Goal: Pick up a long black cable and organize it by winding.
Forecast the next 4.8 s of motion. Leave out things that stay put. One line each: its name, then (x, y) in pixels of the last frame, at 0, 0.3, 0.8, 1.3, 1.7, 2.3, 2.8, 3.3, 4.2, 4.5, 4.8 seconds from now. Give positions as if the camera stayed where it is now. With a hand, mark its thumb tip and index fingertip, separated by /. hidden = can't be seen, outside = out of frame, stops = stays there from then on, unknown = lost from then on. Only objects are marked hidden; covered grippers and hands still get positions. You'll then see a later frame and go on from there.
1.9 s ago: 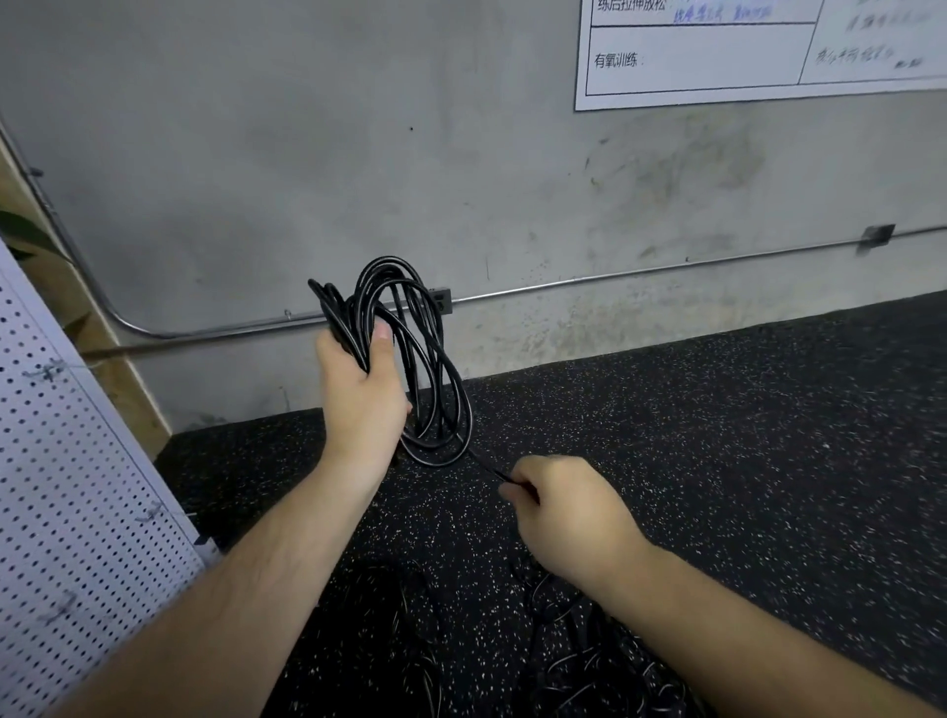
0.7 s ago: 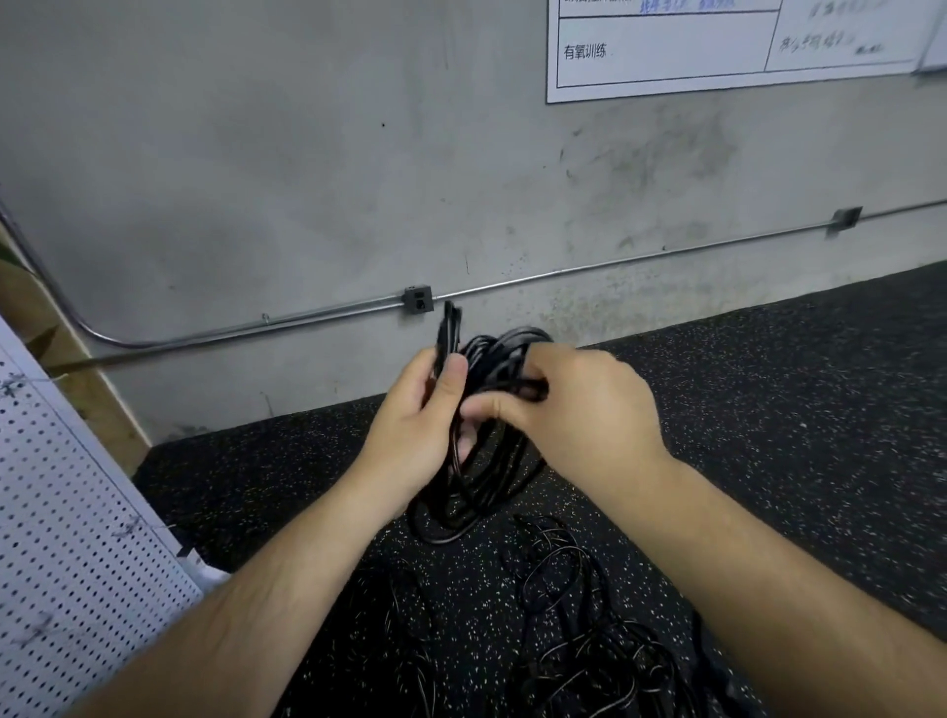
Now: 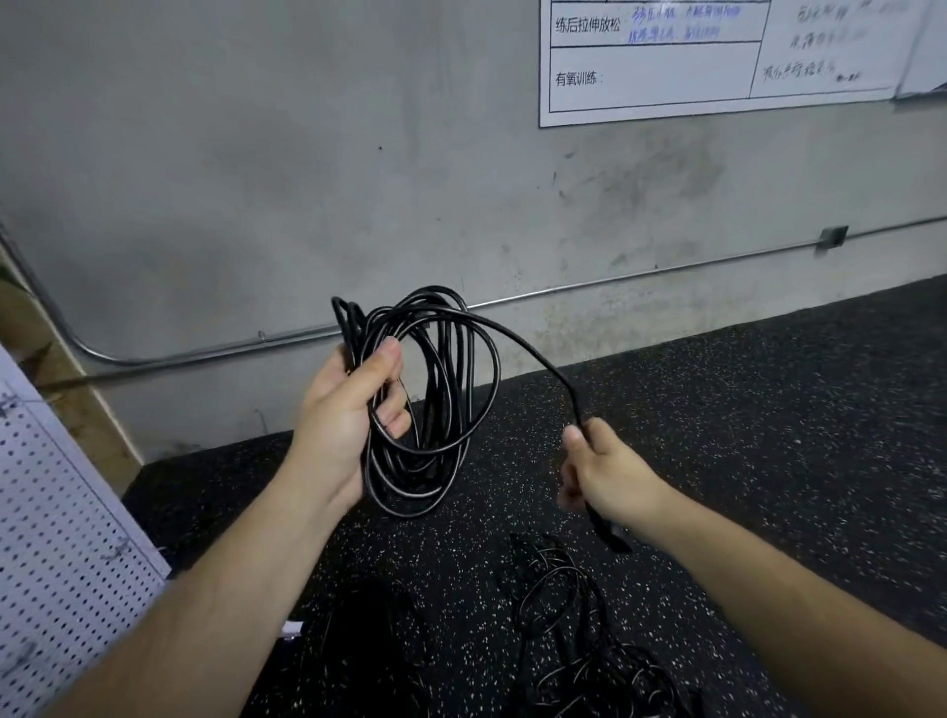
long black power cable: (425, 397) (414, 401) (475, 481) (468, 545) (497, 489) (497, 508) (451, 440) (465, 460) (429, 470) (391, 494) (376, 462)
left hand: (400, 345)/(389, 355) (417, 359)/(394, 350) (489, 408)/(503, 396) (493, 532)/(499, 492) (457, 454)/(466, 441) (468, 494)/(469, 467) (440, 381)/(459, 400) (447, 374)/(446, 412) (394, 360)/(427, 386) (380, 379)/(396, 396) (387, 378)/(373, 386)
right hand: (562, 428)/(563, 453) (538, 545)/(523, 550) (448, 462)/(516, 414) (493, 511)/(464, 427) (505, 481)/(504, 468) (541, 494)/(522, 491) (496, 460)/(492, 460) (464, 443)/(497, 355) (431, 460)/(477, 370) (396, 483)/(433, 383) (398, 448)/(413, 356)

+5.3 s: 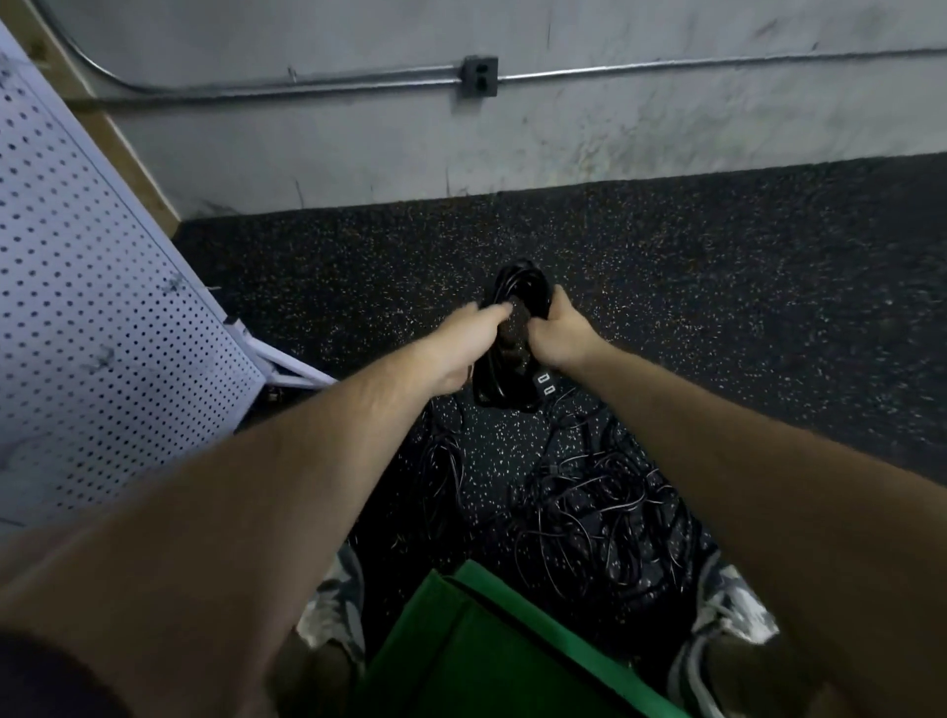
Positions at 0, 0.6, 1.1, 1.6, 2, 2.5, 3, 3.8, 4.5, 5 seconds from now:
long black power cable: (515, 336) (503, 395) (506, 406) (513, 425) stops
long black power cable: (599, 511) (599, 511) (599, 511) (641, 452) (835, 476) (936, 340) outside (942, 323) (916, 347) (924, 325)
left hand: (512, 307)/(510, 313) (488, 413)/(473, 387) (498, 423)/(494, 397) (577, 554)/(575, 522) (679, 457)/(687, 457) outside (752, 332)/(782, 320) (763, 286)/(762, 302) (772, 242)/(770, 274) (751, 244)/(736, 275)
right hand: (529, 322)/(547, 292) (509, 415)/(528, 394) (529, 428)/(532, 415) (583, 553)/(588, 533) (709, 457)/(718, 465) outside outside outside (887, 205)/(861, 240) (760, 285)/(752, 261)

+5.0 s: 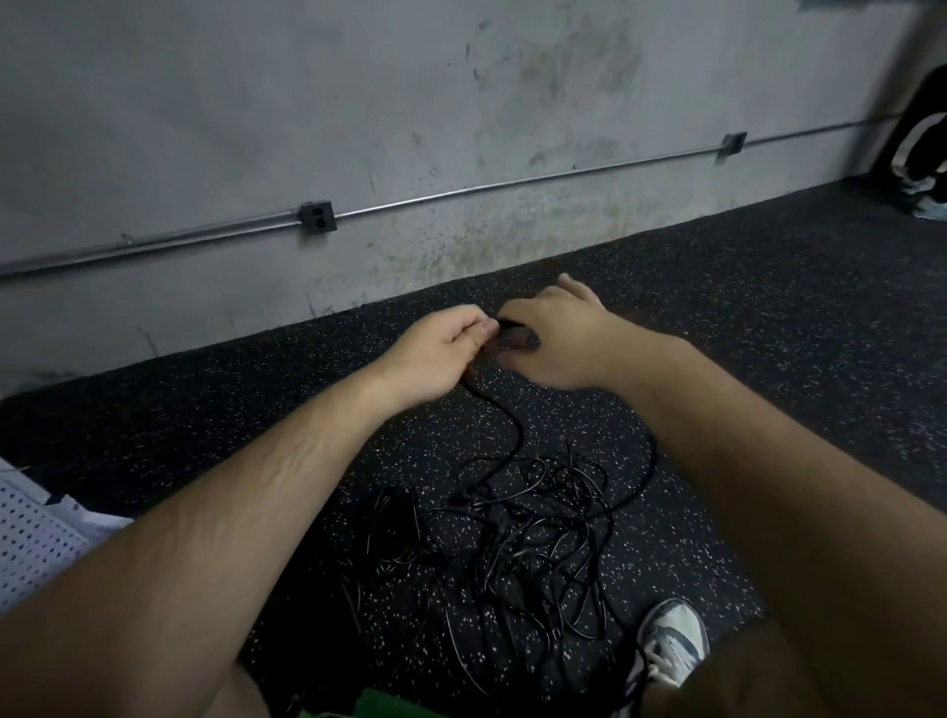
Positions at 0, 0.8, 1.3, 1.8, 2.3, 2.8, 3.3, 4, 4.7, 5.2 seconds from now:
long black power cable: (511, 378) (503, 284) (422, 330) (397, 302) (337, 284) (406, 306) (430, 323) (424, 297) (268, 246) (123, 269)
left hand: (491, 327)/(485, 352) (425, 273)/(443, 286) (356, 229)/(382, 252) (356, 222)/(404, 236) (310, 240)/(344, 264) (363, 304)/(385, 292) (440, 366)/(392, 287) (392, 281)/(411, 303) (199, 206)/(218, 229) (57, 229)/(79, 248)
right hand: (503, 355)/(498, 338) (557, 294)/(555, 279) (453, 365)/(444, 381) (417, 316)/(423, 328) (428, 350)/(446, 382) (493, 281)/(484, 289) (438, 272)/(423, 255) (437, 227)/(454, 199) (368, 452)/(406, 468) (493, 365)/(530, 371)

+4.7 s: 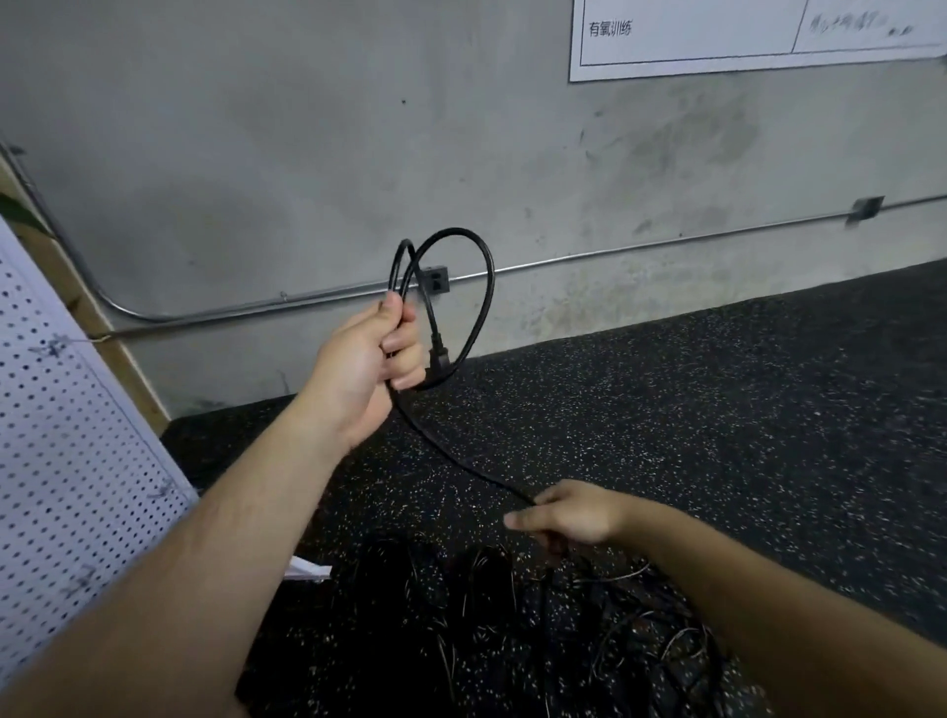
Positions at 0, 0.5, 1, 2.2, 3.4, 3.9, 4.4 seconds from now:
long black power cable: (436, 326) (324, 340) (449, 366) (534, 409) (531, 415) (564, 405) (555, 382)
left hand: (398, 296)/(413, 317) (287, 309)/(302, 326) (392, 336)/(406, 358) (504, 391)/(482, 407) (523, 379)/(515, 411) (550, 424)/(527, 443) (526, 395)/(521, 430)
right hand: (504, 522)/(540, 542) (628, 445)/(668, 456) (588, 340)/(588, 336) (515, 367)/(511, 346) (535, 355)/(518, 337) (590, 353)/(591, 317) (590, 295)/(602, 280)

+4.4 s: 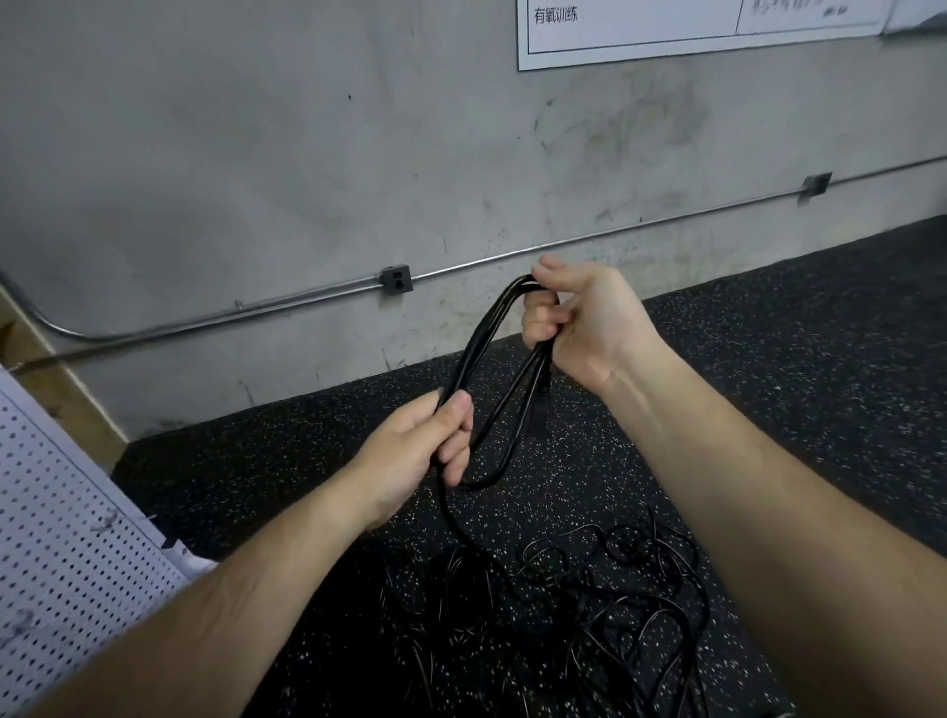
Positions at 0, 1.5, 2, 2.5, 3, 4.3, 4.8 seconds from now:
long black power cable: (497, 382) (363, 342) (364, 354) (453, 347) (435, 350) (453, 365) (477, 395)
left hand: (466, 398)/(466, 434) (327, 321)/(337, 353) (342, 337)/(356, 368) (443, 350)/(475, 369) (425, 343)/(444, 375) (438, 373)/(457, 406) (466, 374)/(487, 408)
right hand: (528, 290)/(539, 273) (483, 567)/(489, 573) (520, 343)/(504, 349) (452, 277)/(452, 266) (473, 317)/(473, 336) (498, 300)/(485, 294) (477, 286)/(486, 293)

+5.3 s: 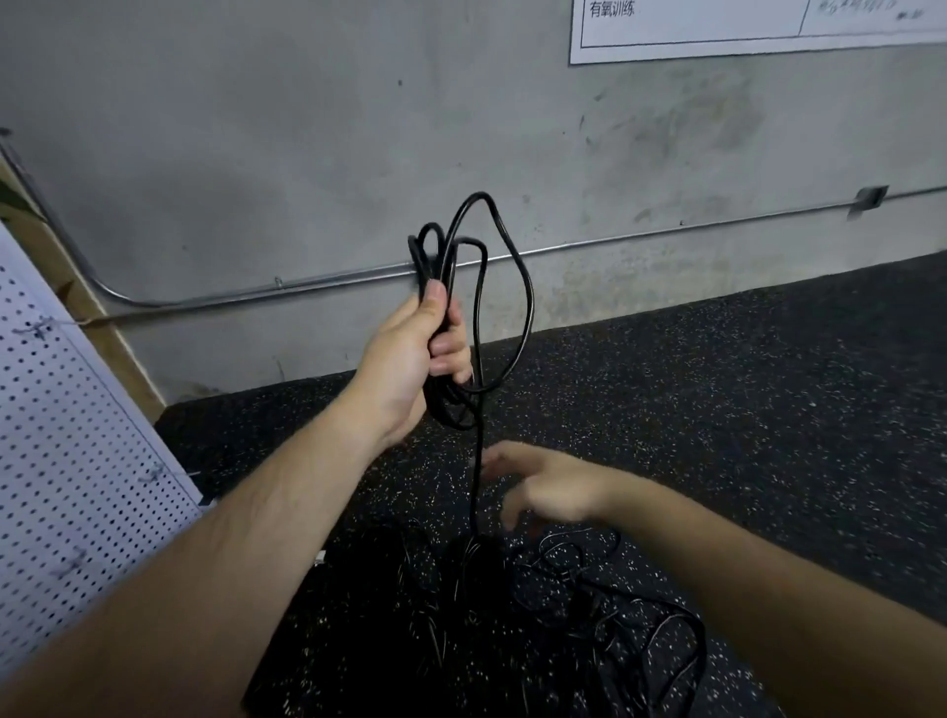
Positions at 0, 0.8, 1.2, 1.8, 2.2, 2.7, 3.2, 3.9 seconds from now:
long black power cable: (466, 311) (405, 315) (444, 319) (495, 361) (476, 443) (514, 407) (504, 371) (502, 368)
left hand: (440, 283)/(455, 318) (373, 291)/(382, 330) (444, 333)/(452, 358) (474, 325)/(489, 357) (517, 414)/(489, 413) (433, 388)/(457, 380) (421, 385)/(454, 380) (426, 385)/(444, 390)
right hand: (511, 518)/(476, 477) (526, 375)/(525, 403) (545, 294)/(540, 283) (535, 266)/(566, 265) (504, 393)/(498, 388) (535, 397)/(535, 387) (574, 329)/(565, 311) (541, 329)/(520, 307)

